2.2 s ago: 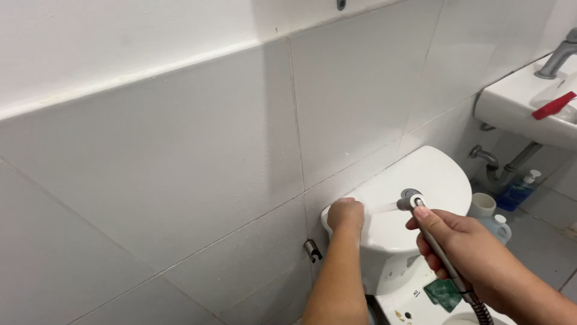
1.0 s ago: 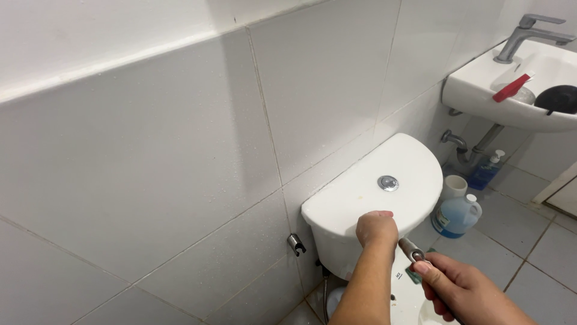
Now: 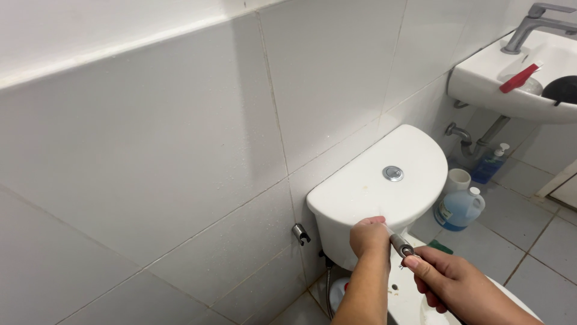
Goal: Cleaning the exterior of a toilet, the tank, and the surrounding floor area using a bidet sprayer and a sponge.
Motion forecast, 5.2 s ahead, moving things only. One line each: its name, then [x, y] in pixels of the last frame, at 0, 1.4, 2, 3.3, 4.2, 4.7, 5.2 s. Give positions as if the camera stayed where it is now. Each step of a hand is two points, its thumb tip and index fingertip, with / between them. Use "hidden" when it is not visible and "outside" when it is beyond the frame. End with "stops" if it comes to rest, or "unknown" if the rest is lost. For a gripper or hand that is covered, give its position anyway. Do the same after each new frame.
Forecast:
metal bidet sprayer with hose: [411, 256] [346, 260] [339, 251] [405, 218] [376, 188] [410, 185] [431, 171]
left hand: [380, 231]/[385, 220] [324, 244]/[325, 227] [322, 238]/[323, 221] [358, 232]/[350, 199] [372, 203]/[325, 176] [376, 211]/[343, 188] [375, 204]/[344, 178]
right hand: [405, 254]/[413, 274] [333, 262]/[344, 272] [328, 255]/[334, 263] [395, 210]/[398, 225] [378, 190]/[377, 201] [381, 165]/[384, 186] [404, 147]/[404, 167]

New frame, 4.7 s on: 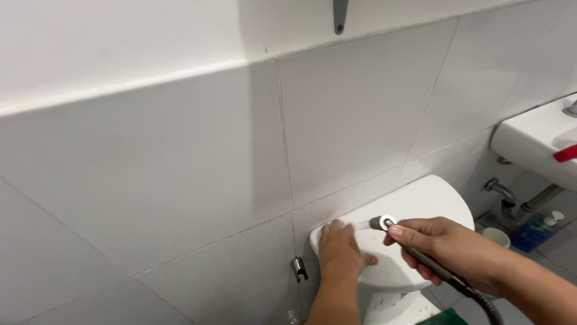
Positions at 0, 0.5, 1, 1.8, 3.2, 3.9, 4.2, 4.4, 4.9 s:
metal bidet sprayer with hose: [417, 254] [445, 241] [483, 251] [482, 290] [464, 286] [412, 274] [401, 273] [394, 271] [375, 267]
left hand: [379, 267]/[350, 232] [380, 259]/[352, 222] [381, 263]/[367, 223] [376, 257]/[359, 226] [383, 252]/[365, 227] [377, 246]/[361, 228] [331, 235]/[313, 237] [320, 232]/[319, 244] [317, 230]/[311, 240]
right hand: [388, 224]/[388, 246] [418, 208]/[416, 229] [465, 218]/[459, 242] [461, 258]/[454, 279] [465, 274]/[458, 288] [416, 274]/[412, 285] [405, 274]/[403, 285] [398, 269]/[396, 282] [376, 268]/[377, 281]

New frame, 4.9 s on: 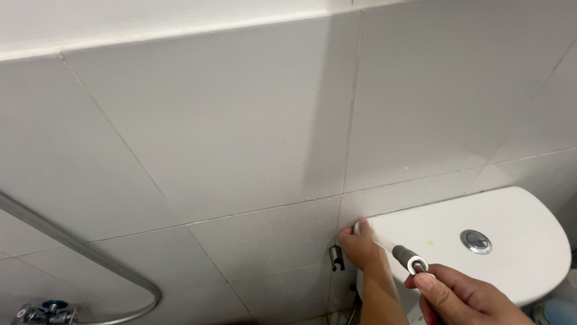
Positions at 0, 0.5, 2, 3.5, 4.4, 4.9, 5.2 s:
metal bidet sprayer with hose: [420, 271] [421, 274] [438, 282] outside outside outside outside
left hand: [361, 219]/[352, 227] [364, 215]/[369, 221] [399, 241]/[406, 229] [499, 243]/[502, 227] [541, 244]/[488, 202] [548, 258]/[512, 213] [547, 256]/[509, 213]
right hand: [422, 272]/[419, 285] [423, 277]/[420, 290] [435, 282]/[433, 296] outside/[552, 238] outside outside outside

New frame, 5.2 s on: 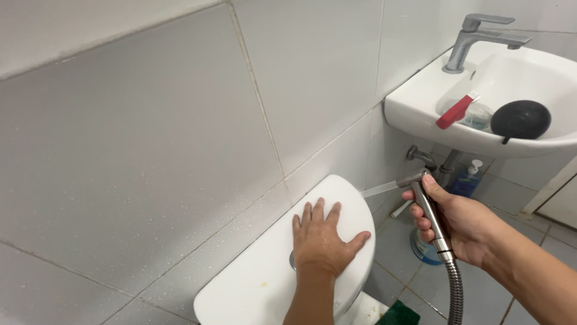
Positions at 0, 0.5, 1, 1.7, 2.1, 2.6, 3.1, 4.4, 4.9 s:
metal bidet sprayer with hose: [429, 211] [440, 226] [443, 276] outside outside outside outside [476, 271] [457, 223]
left hand: [370, 235]/[335, 204] [370, 235]/[335, 203] [361, 239]/[345, 212] [325, 315]/[344, 275] [337, 305]/[349, 278] [349, 293]/[352, 287] [342, 286]/[340, 282] [356, 268]/[348, 221] [338, 265]/[346, 225]
right hand: [429, 175]/[405, 200] [436, 186]/[416, 212] [436, 230]/[417, 257] outside outside outside [504, 309]/outside [472, 226]/[441, 252] [453, 185]/[430, 212]

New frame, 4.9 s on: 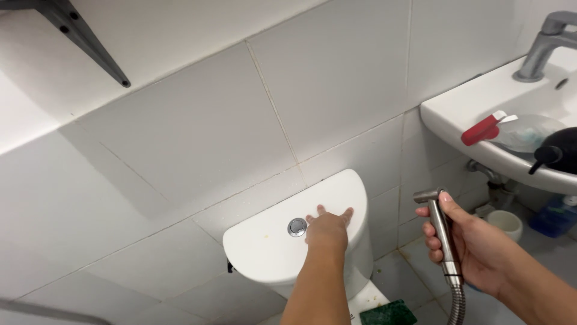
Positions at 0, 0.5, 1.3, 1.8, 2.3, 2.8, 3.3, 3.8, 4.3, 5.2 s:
metal bidet sprayer with hose: [442, 232] [440, 218] [441, 214] [442, 221] [442, 225] [446, 227] [452, 234] [457, 260] [456, 260] [451, 259]
left hand: [329, 236]/[350, 209] [319, 258]/[345, 210] [322, 242]/[347, 207] [334, 255]/[347, 204] [343, 249]/[347, 204] stops
right hand: [449, 196]/[421, 216] [442, 184]/[418, 206] [435, 177]/[416, 202] [435, 185]/[416, 209] [438, 189]/[419, 214] [445, 191]/[425, 215] [451, 197]/[430, 221] [453, 224]/[435, 248] [454, 223]/[435, 247] [447, 223]/[428, 247]

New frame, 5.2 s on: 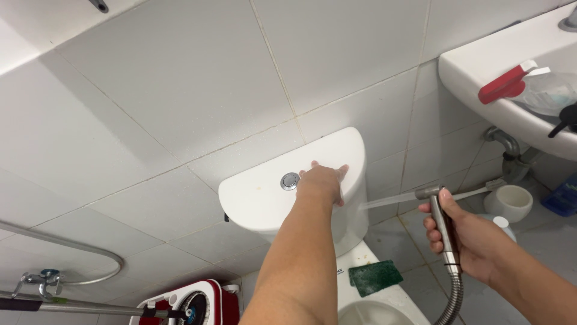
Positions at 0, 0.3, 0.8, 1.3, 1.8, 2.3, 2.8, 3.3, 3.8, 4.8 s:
metal bidet sprayer with hose: [443, 227] [446, 188] [440, 186] [421, 183] [419, 208] [435, 223] [397, 299] outside outside outside
left hand: [334, 207]/[347, 163] [332, 208]/[345, 164] [330, 208]/[344, 163] [327, 209]/[343, 162] [331, 209]/[341, 161] [330, 206]/[341, 157] [322, 216]/[336, 194] [293, 246]/[302, 239] [276, 243]/[286, 235] [231, 254]/[246, 234]
right hand: [446, 189]/[421, 213] [456, 151]/[427, 173] [448, 148]/[421, 171] [421, 141]/[397, 170] [416, 165]/[397, 193] [436, 180]/[411, 208] [399, 251]/[378, 272] outside outside [232, 324]/outside

